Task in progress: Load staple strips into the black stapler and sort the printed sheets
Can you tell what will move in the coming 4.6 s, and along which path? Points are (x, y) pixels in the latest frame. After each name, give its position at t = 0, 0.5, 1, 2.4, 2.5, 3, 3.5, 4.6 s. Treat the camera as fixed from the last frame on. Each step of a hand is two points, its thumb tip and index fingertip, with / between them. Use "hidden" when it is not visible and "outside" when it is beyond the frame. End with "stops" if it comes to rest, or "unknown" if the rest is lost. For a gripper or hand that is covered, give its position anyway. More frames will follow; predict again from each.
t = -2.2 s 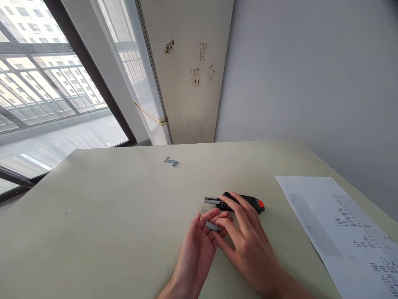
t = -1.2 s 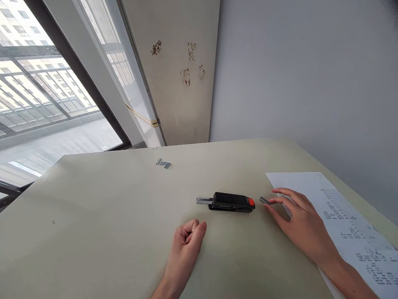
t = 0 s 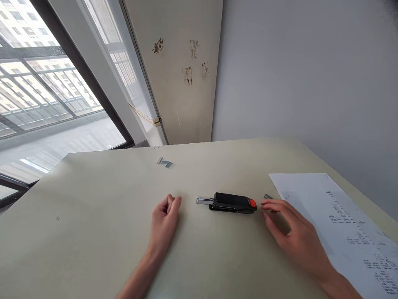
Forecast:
black stapler with red button: (233, 203) (233, 203) (232, 203) (224, 205) (214, 203) (169, 194) (151, 180) (150, 180)
left hand: (180, 200)/(167, 217) (189, 206)/(184, 211) (198, 213)/(203, 202) (175, 199)/(175, 197) (177, 200)/(174, 192) (170, 197)/(174, 185) (159, 185)/(160, 173) (194, 213)/(199, 214)
right hand: (266, 216)/(263, 212) (253, 217)/(249, 200) (248, 211)/(243, 199) (234, 216)/(234, 207) (222, 215)/(221, 205) (212, 225)/(204, 205) (224, 232)/(212, 221) (224, 233)/(211, 226)

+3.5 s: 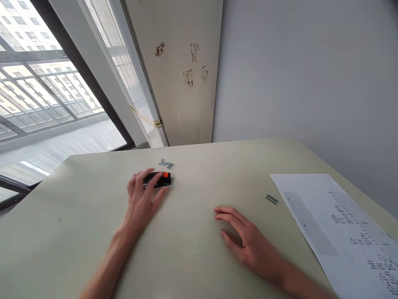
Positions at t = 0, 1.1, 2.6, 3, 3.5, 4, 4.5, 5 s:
silver staple strip: (272, 199) (272, 199) (253, 199) (199, 229) (179, 218) hidden hidden hidden
white printed sheets: (336, 231) (336, 231) (302, 220) (257, 236) (215, 244) (146, 258) (130, 256) (120, 255)
left hand: (161, 185)/(162, 173) (196, 213)/(201, 214) (194, 213)/(199, 216) (203, 229)/(205, 217) (186, 218)/(185, 219) (131, 228)/(134, 230) (136, 221)/(137, 222) (171, 210)/(169, 216)
right hand: (226, 232)/(214, 222) (226, 233)/(214, 226) (260, 218)/(254, 195) (235, 235)/(230, 207) (232, 261)/(228, 226) outside/(155, 259) (204, 292)/(187, 279) (209, 288)/(192, 282)

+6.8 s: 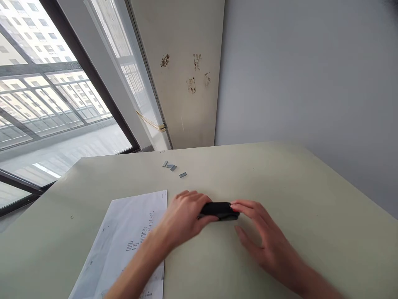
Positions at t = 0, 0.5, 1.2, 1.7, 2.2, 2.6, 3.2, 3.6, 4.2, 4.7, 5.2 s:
black stapler with red button: (216, 211) (235, 226) (230, 225) (231, 229) (233, 231) (239, 229) (241, 226) stops
silver staple strip: (183, 174) (183, 174) (183, 174) (183, 174) (183, 174) (183, 174) (184, 173) (188, 179) (200, 223) (207, 228) (206, 227)
left hand: (216, 216)/(209, 209) (225, 241)/(218, 228) (216, 234)/(215, 230) (213, 240)/(211, 231) (211, 235)/(210, 232) (202, 236)/(202, 231) (186, 175)/(183, 174) (187, 178)/(187, 185) (199, 224)/(202, 221) (205, 230)/(209, 227) (204, 229)/(208, 227)
right hand: (241, 228)/(232, 211) (248, 233)/(242, 226) (253, 220)/(245, 224) (253, 220)/(246, 224) (251, 233)/(244, 224) (258, 230)/(251, 221) stops

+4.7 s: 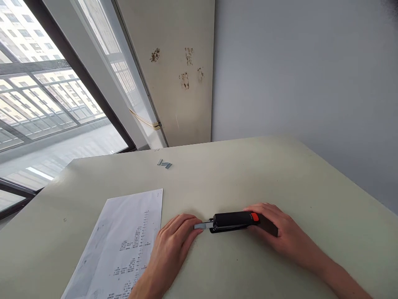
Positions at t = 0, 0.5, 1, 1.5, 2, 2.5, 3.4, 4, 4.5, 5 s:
silver staple strip: (200, 226) (200, 225) (200, 226) (204, 225) (210, 222) hidden hidden hidden hidden hidden
white printed sheets: (121, 246) (121, 246) (121, 246) (121, 246) (121, 246) (121, 246) (121, 246) (124, 246) (124, 247) (140, 250)
left hand: (199, 228)/(203, 225) (198, 227)/(202, 224) (200, 230)/(201, 223) (197, 226)/(201, 227) (210, 226)/(212, 229) (214, 224)/(216, 231) (213, 225)/(214, 222) (116, 228)/(97, 220) (106, 233)/(90, 240) (120, 233)/(110, 242)

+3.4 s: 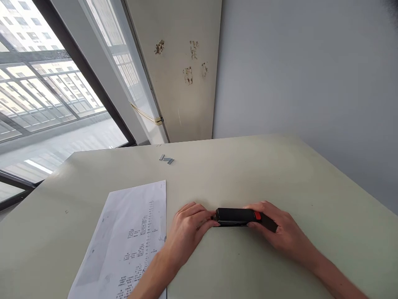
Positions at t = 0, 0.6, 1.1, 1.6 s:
white printed sheets: (126, 238) (126, 238) (126, 239) (142, 242)
left hand: (216, 219)/(217, 217) (118, 220)/(98, 213) (108, 225)/(91, 231) (122, 225)/(111, 234)

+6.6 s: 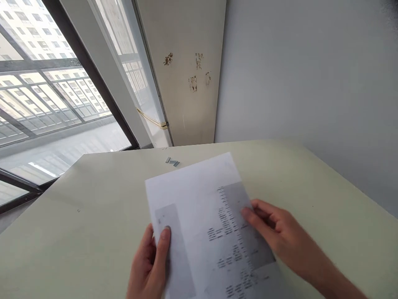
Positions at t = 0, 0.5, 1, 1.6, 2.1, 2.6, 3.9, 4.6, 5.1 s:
white printed sheets: (208, 233) (276, 216) (312, 208) (315, 210) (308, 201) stops
left hand: (170, 229)/(170, 222) (185, 199)/(185, 202) (198, 189)/(198, 192) (196, 193)/(197, 198) (210, 219)/(209, 211) (217, 221)/(214, 213) (216, 219)/(215, 211) (214, 215)/(214, 215) (225, 222)/(224, 232)

